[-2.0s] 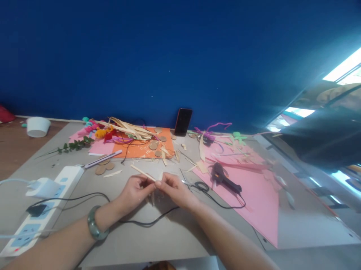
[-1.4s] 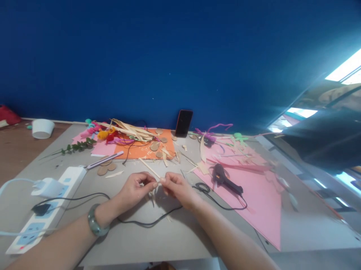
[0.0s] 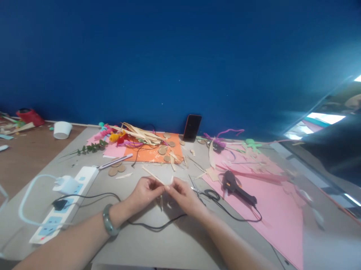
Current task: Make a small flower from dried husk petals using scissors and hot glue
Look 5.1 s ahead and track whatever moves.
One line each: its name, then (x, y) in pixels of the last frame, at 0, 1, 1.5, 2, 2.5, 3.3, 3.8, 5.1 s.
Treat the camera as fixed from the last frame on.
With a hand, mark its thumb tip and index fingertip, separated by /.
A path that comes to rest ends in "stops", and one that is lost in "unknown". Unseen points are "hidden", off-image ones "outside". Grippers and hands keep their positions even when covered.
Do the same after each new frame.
thin wooden stick: (155, 177) (156, 175) (156, 175) (158, 175) (163, 169) (155, 172) (165, 167) (184, 152)
small dried husk petal: (168, 182) (167, 185) (167, 185) (168, 184) (168, 185) (168, 181) (168, 184) (158, 177)
left hand: (168, 187)/(165, 192) (167, 187)/(166, 190) (167, 187)/(165, 188) (166, 186)/(166, 190) (166, 184)/(163, 188) (165, 185)/(163, 189) (165, 184)/(163, 188) (159, 177)/(157, 181)
right hand: (165, 185)/(171, 192) (165, 183)/(173, 193) (165, 182)/(172, 192) (165, 182)/(172, 192) (171, 178)/(177, 189) (164, 183)/(170, 190) (172, 176)/(178, 188) (187, 163)/(190, 175)

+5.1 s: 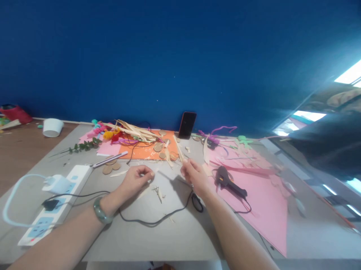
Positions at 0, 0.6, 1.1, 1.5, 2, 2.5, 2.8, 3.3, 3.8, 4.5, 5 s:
thin wooden stick: (179, 149) (166, 157) (167, 158) (161, 166) (167, 163) (148, 169) (150, 170) (154, 168) (159, 165) (156, 165) (156, 166)
small dried husk petal: (153, 173) (140, 164) hidden hidden hidden hidden hidden hidden hidden hidden hidden
left hand: (154, 174)/(152, 178) (145, 172)/(144, 176) (143, 169)/(142, 166) (160, 179)/(160, 183) (160, 182)/(157, 185) (160, 178)/(156, 182) (160, 179)/(156, 183) (160, 179)/(158, 183) (158, 176)/(154, 181) (160, 180)/(158, 183) (160, 180)/(157, 185)
right hand: (182, 159)/(185, 171) (175, 168)/(175, 171) (172, 170)/(174, 175) (161, 178)/(165, 183) (163, 176)/(166, 180) (160, 179)/(163, 183) (160, 177)/(165, 184) (163, 175)/(170, 183) (165, 177)/(171, 178) (164, 175)/(171, 184) unknown

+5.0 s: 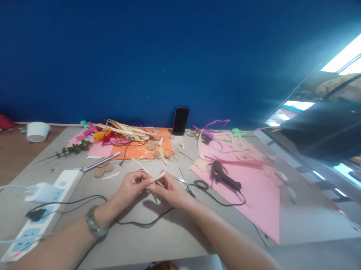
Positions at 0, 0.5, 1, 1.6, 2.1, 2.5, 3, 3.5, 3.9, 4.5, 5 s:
thin wooden stick: (148, 165) (148, 166) (145, 167) (149, 163) (149, 176) (146, 179) (154, 172) (151, 176) (150, 176) (149, 181) (155, 171)
small dried husk petal: (158, 177) (155, 180) (157, 175) (153, 176) (134, 169) (137, 169) hidden hidden hidden hidden hidden
left hand: (154, 179)/(151, 184) (153, 180)/(151, 183) (151, 177)/(149, 183) (151, 177)/(149, 181) (139, 171)/(139, 172) (137, 169)/(137, 172) (136, 174)/(144, 174) (142, 185)/(157, 181) (150, 188)/(153, 188) (141, 181)/(144, 180) (143, 180)/(145, 181)

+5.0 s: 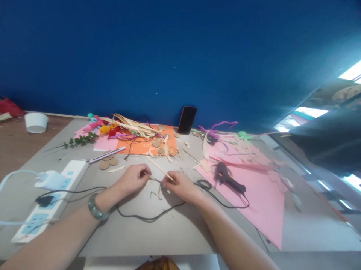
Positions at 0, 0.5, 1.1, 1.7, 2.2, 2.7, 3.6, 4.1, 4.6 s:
thin wooden stick: (160, 168) (156, 175) (162, 165) (160, 168) (163, 165) (167, 153) (149, 172) (158, 161) (151, 168)
small dried husk petal: hidden (157, 188) (158, 181) (157, 179) (159, 176) (159, 169) (162, 174) (161, 177) (164, 173)
left hand: (147, 176)/(149, 177) (154, 188)/(155, 189) (154, 184)/(155, 184) (157, 177)/(155, 176) (156, 172)/(154, 181) (157, 174)/(153, 178) (160, 182)/(158, 183) (158, 180)/(155, 183) (159, 179)/(154, 184)
right hand: (167, 185)/(164, 186) (166, 189)/(162, 192) (167, 179)/(164, 178) (160, 183)/(161, 186) (165, 174)/(163, 178) (170, 168)/(166, 172) (158, 177)/(162, 188) (167, 169)/(172, 184) (160, 180)/(164, 186)

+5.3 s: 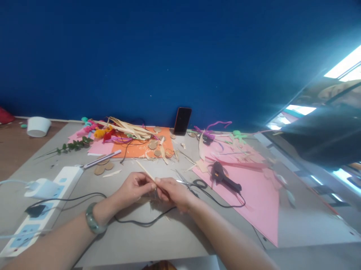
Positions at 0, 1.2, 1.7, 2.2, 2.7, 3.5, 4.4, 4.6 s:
thin wooden stick: (147, 173) (154, 161) (144, 173) (145, 173) (157, 164) (152, 167) (146, 171) (150, 168)
small dried husk petal: (156, 184) (158, 175) (158, 177) (157, 182) stops
left hand: (156, 185)/(155, 189) (156, 181)/(152, 184) (157, 183)/(152, 187) (157, 185)/(155, 187) (154, 182)/(150, 182) (156, 183)/(152, 185) (158, 182)/(153, 185) (156, 181)/(152, 182)
right hand: (155, 177)/(162, 196) (162, 175)/(164, 179) (156, 179)/(162, 186) (156, 180)/(164, 186) (166, 173)/(174, 179) (160, 175)/(168, 184) (155, 179)/(163, 187) (160, 176)/(169, 184)

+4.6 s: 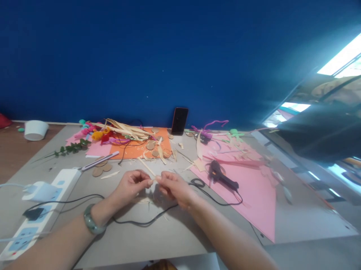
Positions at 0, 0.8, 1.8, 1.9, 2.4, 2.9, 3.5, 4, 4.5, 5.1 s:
thin wooden stick: (147, 168) (145, 171) (145, 170) (151, 165) (146, 179) (140, 178) (150, 169) (156, 166) (152, 171) (147, 176)
small dried husk petal: (154, 180) (154, 180) (154, 179) (154, 177) (140, 170) (140, 163) stops
small dried husk petal: hidden hidden hidden hidden hidden hidden (143, 194) (143, 194) (143, 194) (151, 189)
left hand: (153, 181)/(150, 182) (155, 183)/(151, 184) (154, 182)/(151, 183) (152, 181)/(148, 182) (141, 169)/(140, 171) (137, 166)/(139, 164) (145, 179)/(147, 174) (146, 188)/(149, 183) (145, 186)/(144, 189) (147, 189)/(146, 192)
right hand: (157, 176)/(166, 184) (153, 179)/(162, 186) (154, 178)/(163, 185) (158, 174)/(167, 182) (155, 194)/(158, 193) (152, 184)/(148, 187) (157, 179)/(155, 186) (159, 177)/(157, 186) (156, 185)/(155, 187) (155, 192)/(153, 190)

